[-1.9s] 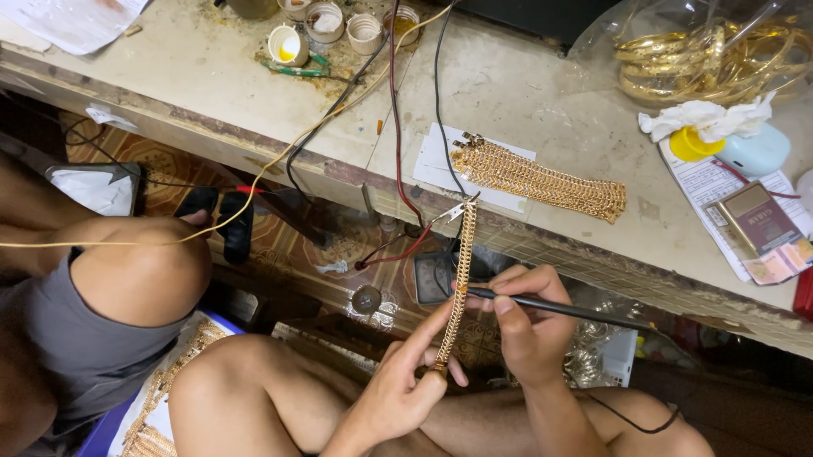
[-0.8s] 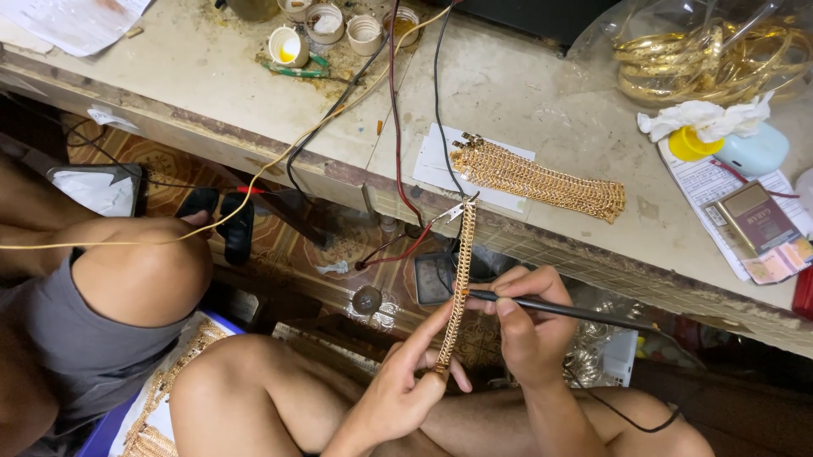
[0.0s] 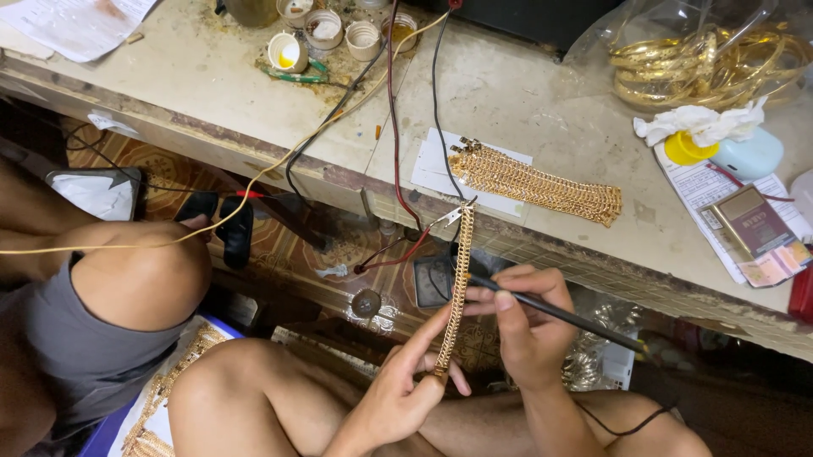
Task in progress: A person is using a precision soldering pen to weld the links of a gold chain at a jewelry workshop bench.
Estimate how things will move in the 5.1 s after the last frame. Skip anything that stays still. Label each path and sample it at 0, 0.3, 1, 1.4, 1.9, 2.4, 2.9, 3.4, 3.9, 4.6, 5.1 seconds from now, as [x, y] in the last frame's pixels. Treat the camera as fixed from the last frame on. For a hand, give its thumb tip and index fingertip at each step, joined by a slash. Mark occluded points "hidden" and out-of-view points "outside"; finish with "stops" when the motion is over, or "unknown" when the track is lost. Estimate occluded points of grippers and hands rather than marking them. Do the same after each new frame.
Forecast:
gold link chain: [459, 293] [459, 294] [459, 294] [459, 294] [458, 295] [441, 288] [431, 280] [436, 279] [437, 278] [432, 278] [426, 279]
black soldering pen: [554, 311] [552, 309] [552, 308] [553, 308] [555, 310] [617, 301] [552, 256] [539, 263] stops
left hand: [438, 379]/[456, 300] [436, 380]/[455, 302] [439, 379]/[456, 301] [439, 380]/[457, 301] [436, 381]/[454, 302] [407, 371]/[431, 304] [371, 361]/[404, 311] [380, 363]/[412, 309] [380, 361]/[411, 310] stops
right hand: [500, 293]/[506, 288] [496, 291]/[499, 287] [497, 291]/[500, 286] [498, 292]/[501, 287] [498, 294]/[502, 290] [551, 268]/[562, 260] [482, 250]/[482, 244] [464, 266]/[466, 264] [457, 268]/[463, 267] [462, 263]/[464, 267] [466, 266]/[464, 262]

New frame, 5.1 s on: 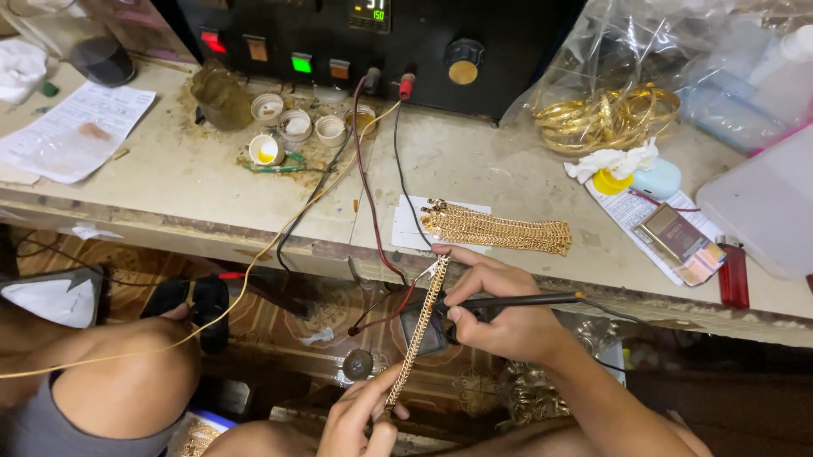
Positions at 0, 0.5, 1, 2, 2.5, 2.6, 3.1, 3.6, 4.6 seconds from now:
gold link chain: [419, 330] [419, 331] [419, 330] [417, 331] [418, 329] [417, 331] [418, 328] [418, 328] [442, 315]
black soldering pen: [513, 301] [514, 299] [514, 291] [514, 292] [513, 291] [512, 291] [512, 293] [513, 292] [289, 106]
left hand: [383, 418]/[406, 363] [383, 417]/[406, 363] [385, 411]/[409, 361] [384, 411]/[409, 359] [385, 409]/[409, 359] [383, 411]/[408, 360] [385, 411]/[407, 359] [383, 412]/[407, 357] outside
right hand: [455, 312]/[452, 309] [454, 311]/[455, 311] [456, 300]/[457, 301] [453, 300]/[457, 302] [455, 301]/[458, 304] [453, 300]/[459, 300] [456, 305]/[458, 305] [455, 299]/[457, 300] [267, 126]/[265, 132]

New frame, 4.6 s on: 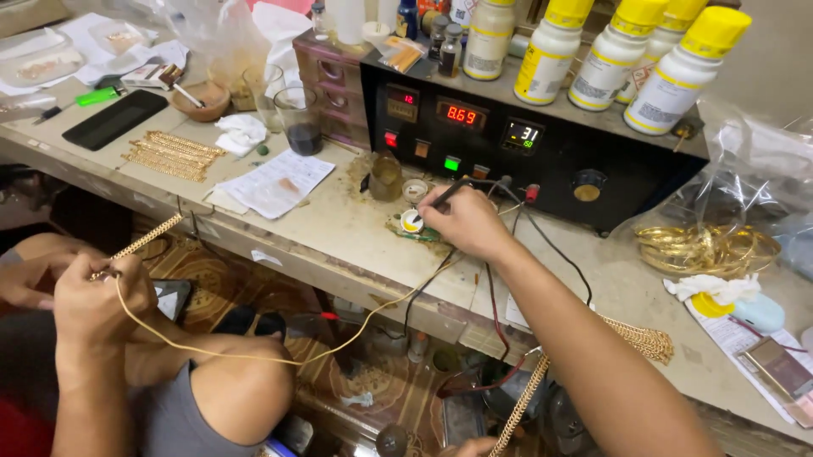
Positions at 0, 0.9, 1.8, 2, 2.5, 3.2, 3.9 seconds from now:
gold link chain: [522, 404] hidden [499, 391] [504, 389] [511, 393] stops
black soldering pen: [443, 198] [605, 349] [645, 354] [630, 355] [622, 366] [618, 367] [615, 365]
right hand: [425, 210]/[418, 213] [601, 286]/[596, 267] [596, 344]/[592, 332] [579, 354]/[576, 353] [566, 363]/[567, 367] [564, 366]/[562, 367] [564, 368]/[560, 366]

